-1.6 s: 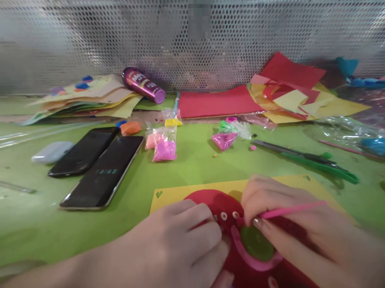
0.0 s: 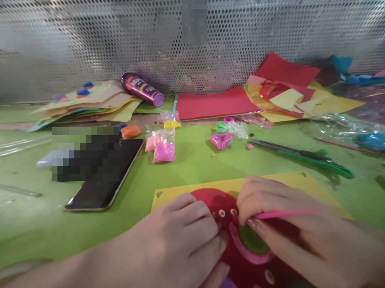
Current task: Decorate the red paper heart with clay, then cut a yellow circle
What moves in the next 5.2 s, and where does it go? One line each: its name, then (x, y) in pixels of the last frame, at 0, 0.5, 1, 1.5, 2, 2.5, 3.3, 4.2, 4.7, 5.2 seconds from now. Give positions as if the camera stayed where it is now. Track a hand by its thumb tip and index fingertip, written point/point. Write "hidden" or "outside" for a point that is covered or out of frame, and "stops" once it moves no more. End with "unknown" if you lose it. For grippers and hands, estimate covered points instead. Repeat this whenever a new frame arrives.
pink clay sculpting tool: (283, 214) (284, 213) (266, 144) (246, 160) stops
yellow card with decorated red heart: (242, 267) (242, 267) (242, 267) (242, 267) (242, 267) (242, 267) (242, 267) (272, 173) (146, 115) (72, 80)
left hand: (219, 250)/(218, 248) (221, 256)/(223, 249) (191, 174)/(195, 173) (192, 178)/(190, 182) (191, 179)/(188, 183) (191, 178)/(188, 183) (199, 186)/(194, 186) (199, 187)/(205, 166) unknown
right hand: (258, 225)/(252, 239) (261, 218)/(257, 234) (273, 147)/(267, 148) (269, 166)/(265, 174) (273, 168)/(264, 171) (274, 171)/(265, 169) (308, 196)/(289, 181) (324, 117)/(311, 120) (313, 110)/(290, 120) (294, 133)/(271, 143)

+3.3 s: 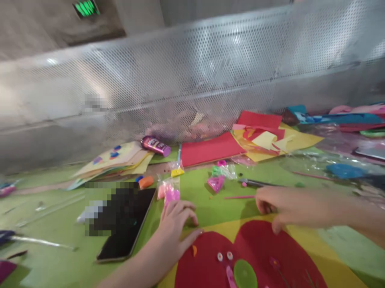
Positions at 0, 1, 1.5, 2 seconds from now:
yellow card with decorated red heart: (247, 272) (242, 209) (158, 173) (110, 153)
left hand: (197, 227)/(193, 227) (191, 225)/(199, 207) unknown
right hand: (277, 226)/(266, 214) (269, 162)/(266, 163) (261, 159)/(254, 163) (253, 176)/(246, 182)

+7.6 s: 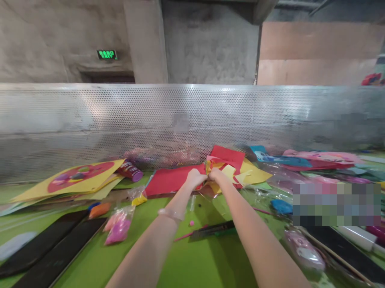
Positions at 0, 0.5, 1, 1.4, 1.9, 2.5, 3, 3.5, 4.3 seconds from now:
left hand: (206, 178)/(203, 180) (208, 178)/(206, 175) (207, 180)/(204, 181) (207, 180)/(203, 182) (203, 181)/(203, 183) (206, 179)/(203, 176) (211, 180)/(208, 177) (214, 179)/(208, 172) (220, 173)/(210, 169)

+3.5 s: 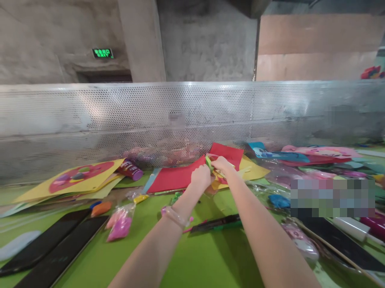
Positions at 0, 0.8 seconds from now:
left hand: (212, 175)/(206, 169) (218, 170)/(209, 166)
right hand: (212, 165)/(211, 165) (217, 157)/(217, 159)

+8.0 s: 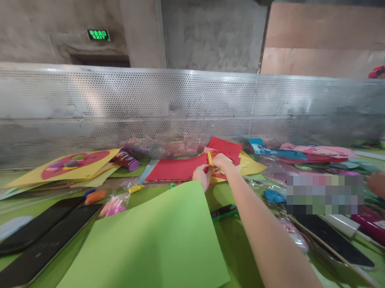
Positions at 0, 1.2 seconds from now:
yellow paper sheet: (210, 159) (215, 146)
left hand: (210, 171)/(210, 165) (220, 169)/(214, 160)
right hand: (213, 166)/(211, 164) (221, 141)/(221, 133)

